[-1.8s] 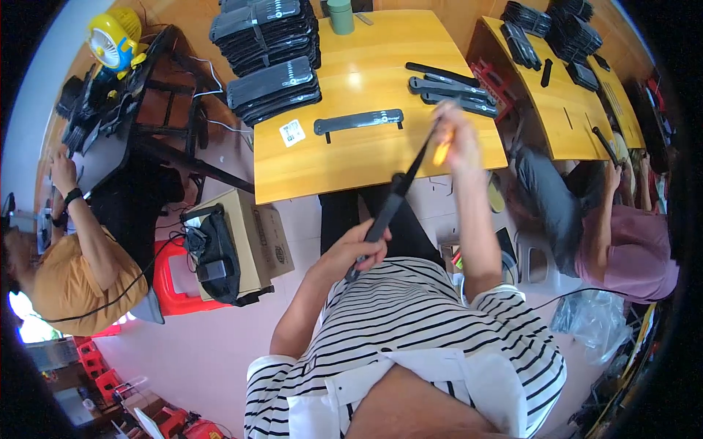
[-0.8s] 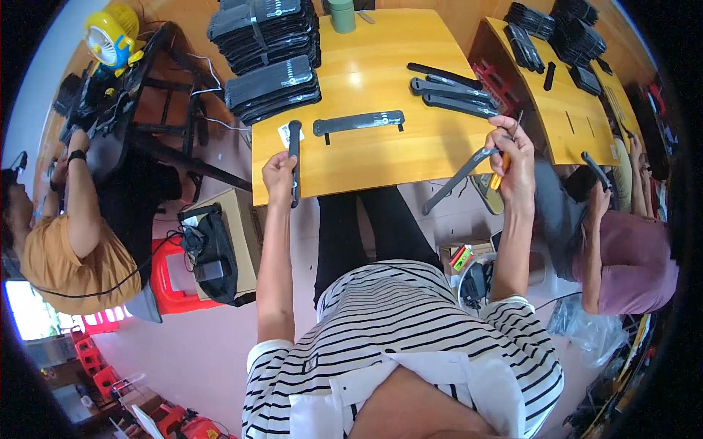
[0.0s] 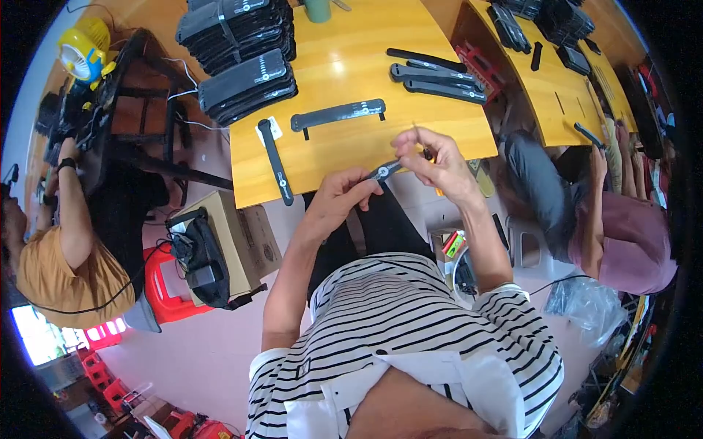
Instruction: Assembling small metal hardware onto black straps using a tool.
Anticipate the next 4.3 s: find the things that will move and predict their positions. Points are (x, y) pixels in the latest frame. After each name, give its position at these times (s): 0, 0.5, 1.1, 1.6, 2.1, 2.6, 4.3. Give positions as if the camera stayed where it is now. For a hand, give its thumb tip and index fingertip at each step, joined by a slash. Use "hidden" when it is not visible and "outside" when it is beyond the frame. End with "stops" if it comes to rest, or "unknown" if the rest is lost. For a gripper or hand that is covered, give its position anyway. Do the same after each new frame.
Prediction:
orange-handled pick tool: (429, 159) (436, 163) (409, 115) (403, 114) stops
black strap with white logo: (376, 176) (366, 179) (341, 126) stops
left hand: (378, 184)/(382, 193) (350, 190)/(351, 197) (299, 135)/(299, 136) (296, 130)/(293, 132) stops
right hand: (405, 158)/(398, 144) (410, 158)/(410, 162) (390, 117)/(392, 123) stops

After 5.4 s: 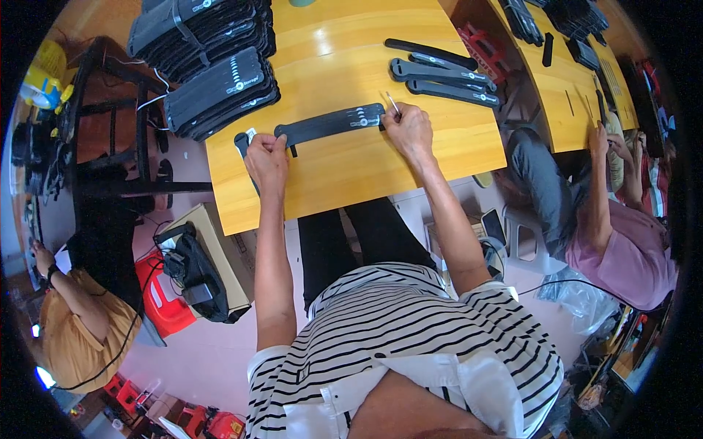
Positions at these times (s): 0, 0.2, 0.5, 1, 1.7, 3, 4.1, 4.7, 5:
orange-handled pick tool: (398, 112) (396, 112) (403, 107) (383, 126) (401, 154) (327, 248) (331, 242) (345, 255) (348, 258)
thin stack of black straps: (244, 148) (244, 148) (244, 148) (244, 148) (246, 192) (237, 236) (248, 273) (235, 265) (240, 268)
left hand: (282, 136)/(278, 144) (282, 136)/(275, 143) (276, 134)/(268, 138) (360, 152)/(346, 120) (263, 206)/(247, 204) (277, 238)/(279, 226) (302, 245)/(290, 237) (302, 249)/(289, 239) (307, 257)/(296, 245)
right hand: (388, 115)/(390, 118) (388, 115)/(390, 116) (393, 107)/(395, 110) (385, 127)/(376, 117) (407, 159)/(404, 151) (333, 247)/(310, 224) (335, 243)/(311, 220) (335, 248)/(311, 229) (340, 251)/(317, 234)

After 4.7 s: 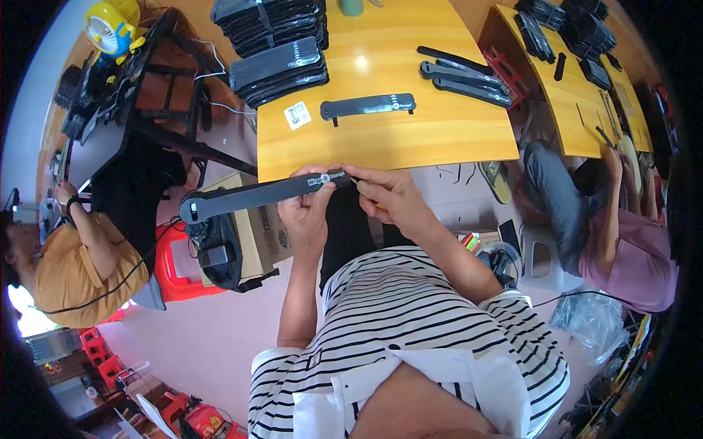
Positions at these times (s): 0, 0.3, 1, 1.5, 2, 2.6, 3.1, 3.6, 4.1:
orange-handled pick tool: (368, 194) (370, 199) (371, 201) (363, 203) (357, 199) (362, 196) (369, 217) (427, 191) (433, 192)
thin stack of black straps: (267, 193) (271, 194) (280, 172) (309, 161) (318, 174) (327, 165) (353, 174) (388, 203) (387, 219)
left hand: (332, 182)/(322, 171) (335, 189)/(327, 175) (322, 185)/(325, 174) (318, 176)/(332, 175) (330, 184)/(343, 196) (348, 198)/(353, 211) (352, 213)/(355, 230) (369, 230)/(367, 247) (396, 216)/(397, 225)
right hand: (361, 185)/(342, 167) (364, 190)/(347, 173) (368, 194)/(349, 189) (366, 200)/(351, 183) (363, 204)/(343, 187) (368, 199)/(350, 187) (366, 218)/(367, 207) (419, 153)/(427, 170) (440, 141)/(441, 152)

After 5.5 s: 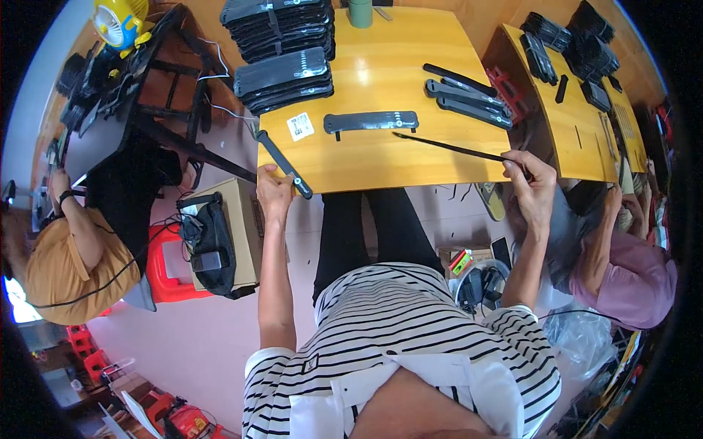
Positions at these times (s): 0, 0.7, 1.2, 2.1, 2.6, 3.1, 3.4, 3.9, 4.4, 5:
orange-handled pick tool: (527, 176) (461, 183) (461, 175) (434, 129) (435, 131) (432, 129) stops
black strap with white logo: (456, 148) (401, 195) (388, 188) (374, 132) stops
left hand: (291, 175)/(276, 170) (405, 202)/(405, 205) (344, 196)/(346, 199) (330, 130)/(327, 132) stops
right hand: (509, 163)/(507, 157) (438, 190)/(431, 177) (440, 175)/(441, 175) (420, 129)/(423, 135) stops

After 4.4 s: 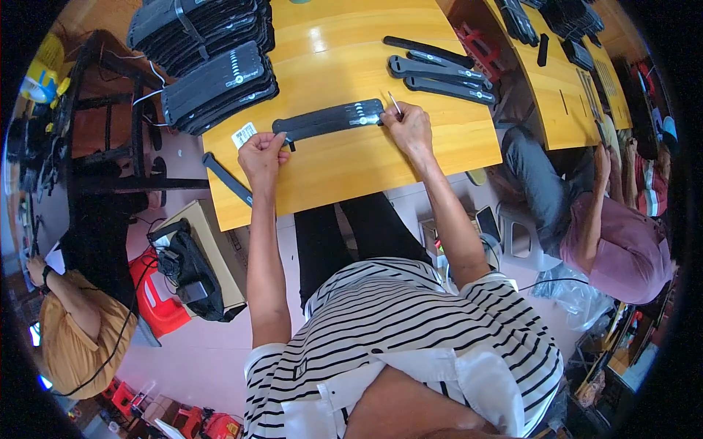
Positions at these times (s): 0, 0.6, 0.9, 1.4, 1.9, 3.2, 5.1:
orange-handled pick tool: (399, 112) (396, 112) (396, 111) (394, 109) (391, 108) (376, 123) (314, 233)
thin stack of black straps: (230, 180) (230, 180) (230, 180) (230, 180) (230, 180) (230, 180) (227, 221)
left hand: (281, 134)/(279, 139) (281, 135)/(278, 140) (281, 134)/(279, 139) (282, 132)/(278, 139) (280, 131)/(276, 138) (302, 159)/(276, 135) (258, 226)/(263, 214)
right hand: (386, 113)/(389, 117) (385, 115)/(388, 118) (386, 113)/(389, 116) (386, 113)/(390, 117) (383, 111)/(389, 113) (377, 131)/(376, 113) (320, 234)/(295, 219)

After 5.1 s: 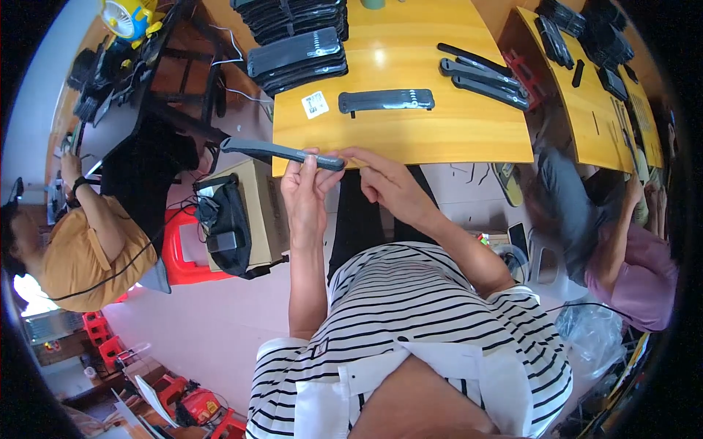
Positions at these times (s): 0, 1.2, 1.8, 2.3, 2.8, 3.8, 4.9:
orange-handled pick tool: (358, 169) (359, 173) (368, 173) (385, 193) (400, 199) (393, 185) (425, 181)
thin stack of black straps: (283, 153) hidden (276, 163) (286, 191) (290, 173) (346, 158) (368, 158)
right hand: (363, 169)/(344, 155) (367, 175)/(343, 147) (370, 177)/(349, 155) (372, 178)/(355, 160) (379, 174)/(365, 160) (389, 187)/(373, 173) (398, 189)/(396, 171)

